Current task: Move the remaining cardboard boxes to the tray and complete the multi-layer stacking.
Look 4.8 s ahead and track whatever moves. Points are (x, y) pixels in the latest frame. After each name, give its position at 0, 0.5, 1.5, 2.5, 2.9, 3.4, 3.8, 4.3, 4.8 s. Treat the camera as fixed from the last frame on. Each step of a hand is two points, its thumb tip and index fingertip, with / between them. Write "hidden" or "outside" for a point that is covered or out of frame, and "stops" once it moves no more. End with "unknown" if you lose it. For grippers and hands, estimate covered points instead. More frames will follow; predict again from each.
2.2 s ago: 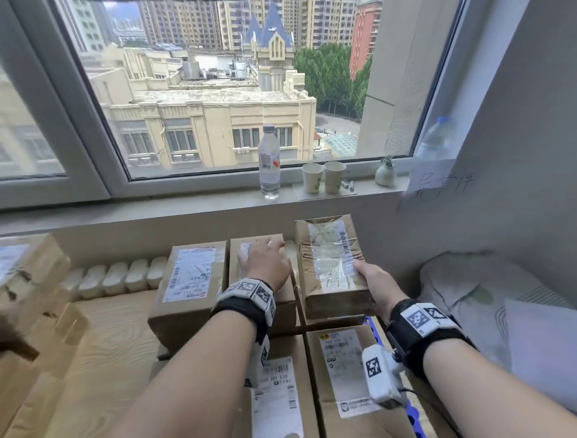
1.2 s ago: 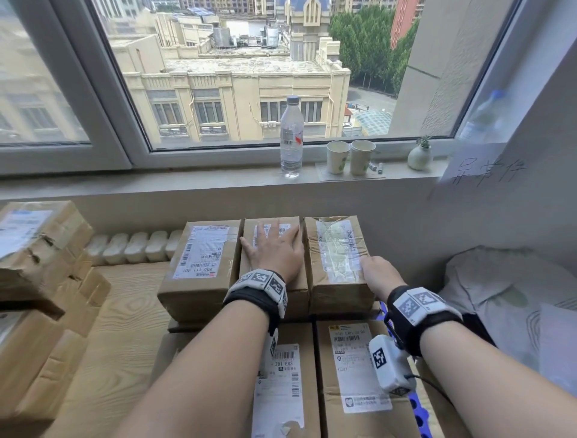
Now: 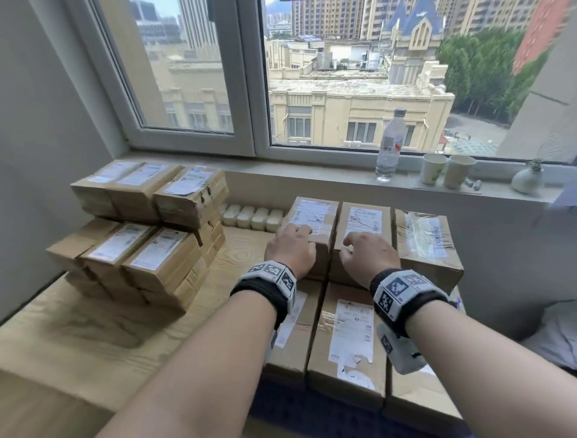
cardboard box with taped label and yellow mark: (105, 183) (105, 183) (105, 183) (113, 184) (116, 185) (102, 184) (85, 153) (127, 162) (208, 216)
left hand: (309, 240)/(308, 228) (176, 245)/(183, 236) (36, 225)/(48, 222) (86, 176)/(85, 191) (88, 176)/(98, 199) (66, 177)/(83, 196) (30, 154)/(61, 168) (48, 167)/(88, 180) (162, 196)/(172, 210)
right hand: (344, 244)/(344, 241) (208, 252)/(214, 251) (58, 231)/(66, 233) (87, 185)/(93, 180) (92, 187)/(98, 183) (81, 179)/(91, 176) (55, 149)/(85, 153) (94, 159)/(131, 163) (178, 213)/(202, 220)

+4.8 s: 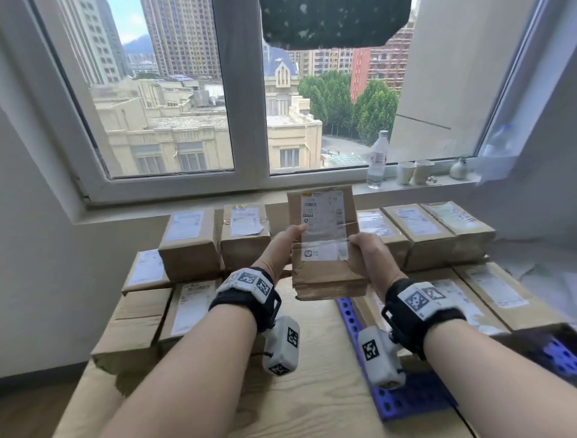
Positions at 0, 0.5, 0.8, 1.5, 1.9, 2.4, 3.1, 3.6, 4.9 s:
cardboard box with taped label and yellow mark: (325, 240) (404, 275) (409, 287) (399, 290) (397, 289) (398, 281) stops
cardboard box with white barcode label: (190, 239) (190, 239) (190, 239) (190, 239) (190, 239) (190, 239) (190, 239) (193, 236) (186, 214)
left hand: (303, 229)/(312, 241) (390, 265)/(397, 275) (400, 276)/(403, 287) (394, 280)/(389, 287) (394, 280)/(389, 290) (372, 266)/(356, 259) (255, 254)/(251, 249) (167, 230)/(170, 224) (149, 205)/(166, 218)
right hand: (348, 236)/(344, 242) (429, 267)/(422, 275) (428, 279)/(419, 287) (424, 283)/(417, 292) (426, 282)/(420, 290) (410, 264)/(403, 256) (294, 254)/(292, 255) (207, 233)/(210, 229) (190, 217)/(200, 209)

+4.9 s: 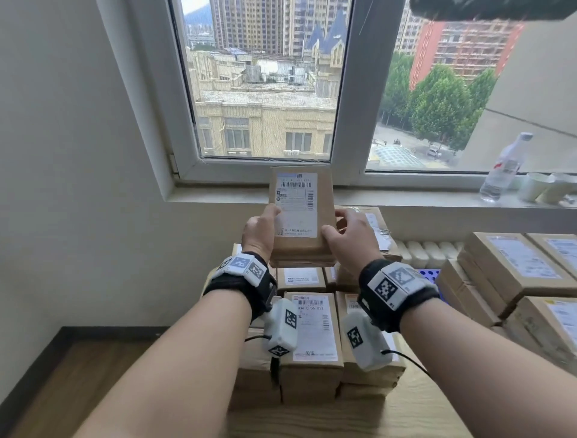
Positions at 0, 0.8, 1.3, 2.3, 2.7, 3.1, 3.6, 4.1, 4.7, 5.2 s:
cardboard box with white barcode label: (301, 214) (489, 247) outside outside outside outside outside outside stops
left hand: (282, 204)/(286, 217) (491, 243)/(426, 236) outside outside outside outside outside outside (566, 335)/(542, 326) (415, 350)/(405, 340)
right hand: (323, 225)/(330, 215) (554, 258)/(540, 258) outside outside outside outside outside outside outside (457, 363)/(450, 372)

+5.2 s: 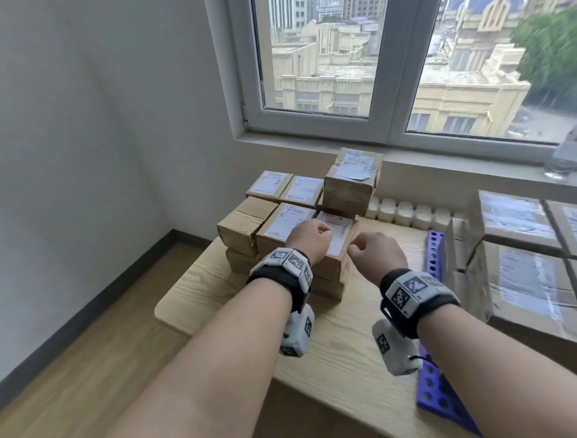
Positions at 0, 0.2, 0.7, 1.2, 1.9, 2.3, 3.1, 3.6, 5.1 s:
worn cardboard box with peeling label: (352, 179) (352, 179) (352, 179) (354, 177) (362, 172) (382, 185) (540, 225) outside outside
left hand: (327, 229)/(330, 229) (313, 215)/(316, 213) (326, 171)/(322, 171) (340, 166)/(330, 164) (348, 167)/(346, 176) (364, 174)/(362, 189) (523, 191)/(489, 206) outside outside
right hand: (354, 245)/(351, 253) (342, 229)/(338, 231) (365, 179)/(375, 182) (374, 172)/(378, 185) (381, 169)/(378, 184) (407, 185)/(400, 203) outside/(552, 244) outside outside

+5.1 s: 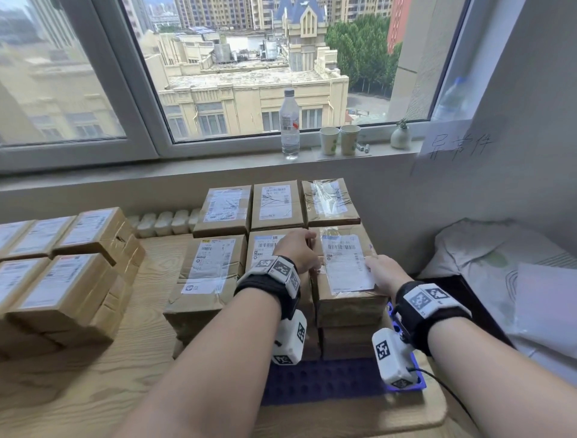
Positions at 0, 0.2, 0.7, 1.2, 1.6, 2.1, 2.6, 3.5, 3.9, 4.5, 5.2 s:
worn cardboard box with peeling label: (347, 272) (345, 271) (353, 254) stops
small cardboard box with one plain face: outside outside outside outside outside outside outside outside outside outside (70, 257)
left hand: (317, 265)/(314, 233) (316, 261)/(315, 233) (262, 242)/(266, 221) (118, 266)/(130, 250) outside outside outside outside outside outside outside/(21, 261)
right hand: (366, 264)/(365, 266) (364, 260)/(366, 256) (304, 243)/(307, 231) (151, 262)/(164, 248) (6, 309)/(30, 293) outside outside outside outside outside outside/(82, 196)

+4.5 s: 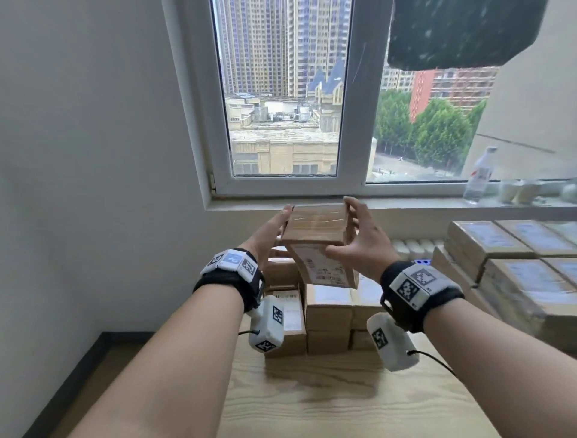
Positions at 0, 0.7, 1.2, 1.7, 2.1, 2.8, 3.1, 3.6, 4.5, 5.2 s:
small cardboard box with one plain face: (320, 242) (513, 256) (551, 226) (500, 209) (488, 228) stops
left hand: (295, 201)/(298, 230) (546, 268)/(520, 253) outside/(566, 233) (517, 201)/(496, 215) (503, 214)/(480, 230) (503, 211)/(473, 223) (504, 235)/(478, 229) (472, 260)/(453, 246) (324, 271)/(310, 261) (314, 275)/(299, 283)
right hand: (321, 252)/(342, 200) (576, 230)/(569, 210) outside (558, 206)/(546, 213) (538, 219)/(528, 230) (556, 217)/(550, 214) (560, 233)/(552, 226) (518, 260)/(505, 252) (358, 275)/(357, 277) (340, 282)/(343, 283)

